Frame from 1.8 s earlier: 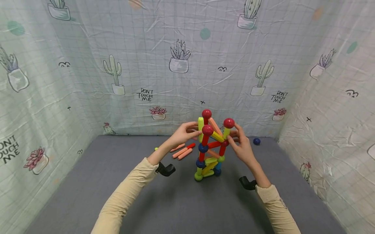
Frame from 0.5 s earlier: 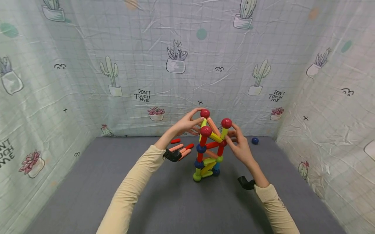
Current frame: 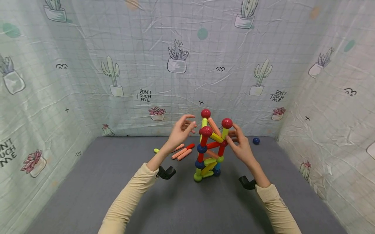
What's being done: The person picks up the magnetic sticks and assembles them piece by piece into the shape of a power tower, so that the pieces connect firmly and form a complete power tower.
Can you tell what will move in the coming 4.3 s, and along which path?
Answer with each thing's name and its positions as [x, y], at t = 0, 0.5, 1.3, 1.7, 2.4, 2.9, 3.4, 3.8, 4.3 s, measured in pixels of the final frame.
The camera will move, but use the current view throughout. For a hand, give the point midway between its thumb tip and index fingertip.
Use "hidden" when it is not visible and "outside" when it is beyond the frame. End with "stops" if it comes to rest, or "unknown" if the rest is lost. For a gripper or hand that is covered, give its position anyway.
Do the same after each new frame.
short lime green stick: [157, 151] [157, 151] [161, 153] [162, 154] [163, 147] [218, 119] [220, 124] [220, 125] [217, 126]
left hand: [195, 121] [205, 128] [188, 134] [163, 149] [162, 147] [216, 122] [217, 125] [218, 123] [201, 147]
right hand: [227, 130] [227, 130] [228, 131] [227, 132] [229, 129] [228, 125] [229, 125] [231, 126] [225, 138]

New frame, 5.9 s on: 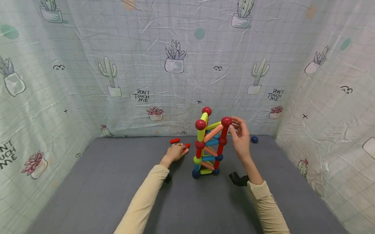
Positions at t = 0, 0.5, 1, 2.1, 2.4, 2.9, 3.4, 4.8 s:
short red stick: [187, 146] [184, 149] hidden [183, 126] [211, 116] [214, 122] [216, 122] [209, 120]
left hand: [186, 151] [183, 152] [180, 152] [184, 127] [211, 118] [216, 124] [217, 125] [193, 133]
right hand: [230, 122] [230, 122] [230, 122] [229, 123] [229, 122] [229, 123] [229, 123] [221, 140]

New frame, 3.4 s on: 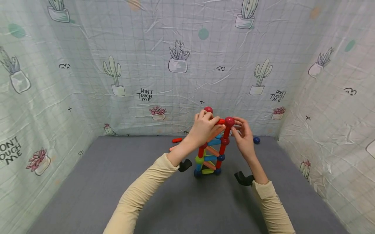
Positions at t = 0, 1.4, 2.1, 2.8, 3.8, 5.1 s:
short red stick: [219, 122] [212, 120] [204, 114] stops
short red stick: [177, 140] [177, 140] [177, 140] [177, 140] [174, 139] [217, 119]
left hand: [220, 124] [196, 133] [193, 128] [179, 142] [173, 142] [218, 121]
right hand: [232, 123] [223, 140] [210, 141] [233, 126] [228, 122] [228, 123]

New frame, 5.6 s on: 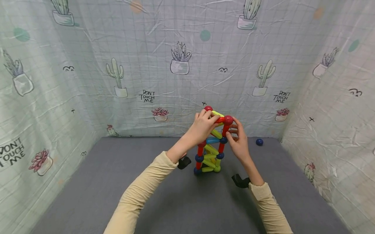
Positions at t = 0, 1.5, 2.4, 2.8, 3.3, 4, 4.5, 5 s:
long peach stick: [168, 161] [168, 161] [168, 139] [198, 97] [210, 95] stops
long peach stick: [179, 147] [179, 147] [179, 147] [179, 147] [179, 147] [179, 147] [177, 149] [200, 105]
left hand: [219, 123] [168, 149] [169, 141] [199, 101] [210, 97] [181, 142] [176, 150] [199, 107]
right hand: [228, 125] [228, 132] stops

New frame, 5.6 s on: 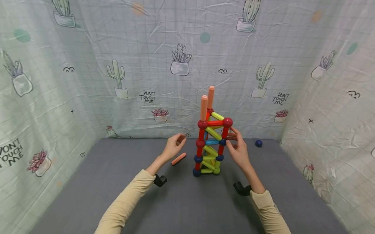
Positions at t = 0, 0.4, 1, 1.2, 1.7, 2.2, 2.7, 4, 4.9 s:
long peach stick: [179, 159] [181, 157] [183, 124] [188, 95] [235, 94] [233, 107] [233, 107] [224, 106] [224, 106]
left hand: [186, 139] [177, 163] [183, 126] [190, 99] [234, 95] [234, 106] [204, 102] [211, 103] [209, 102]
right hand: [228, 134] [228, 134] [228, 134] [227, 134] [228, 134] [229, 132] [234, 111] [257, 140] [258, 145]

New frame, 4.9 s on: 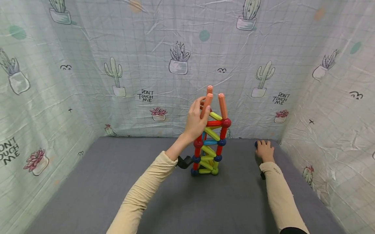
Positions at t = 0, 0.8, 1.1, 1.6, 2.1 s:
dark blue ball: [257, 144] [241, 95] [217, 84] [209, 87] [209, 86]
right hand: [257, 146] [239, 95] [215, 83] [213, 77] [213, 81]

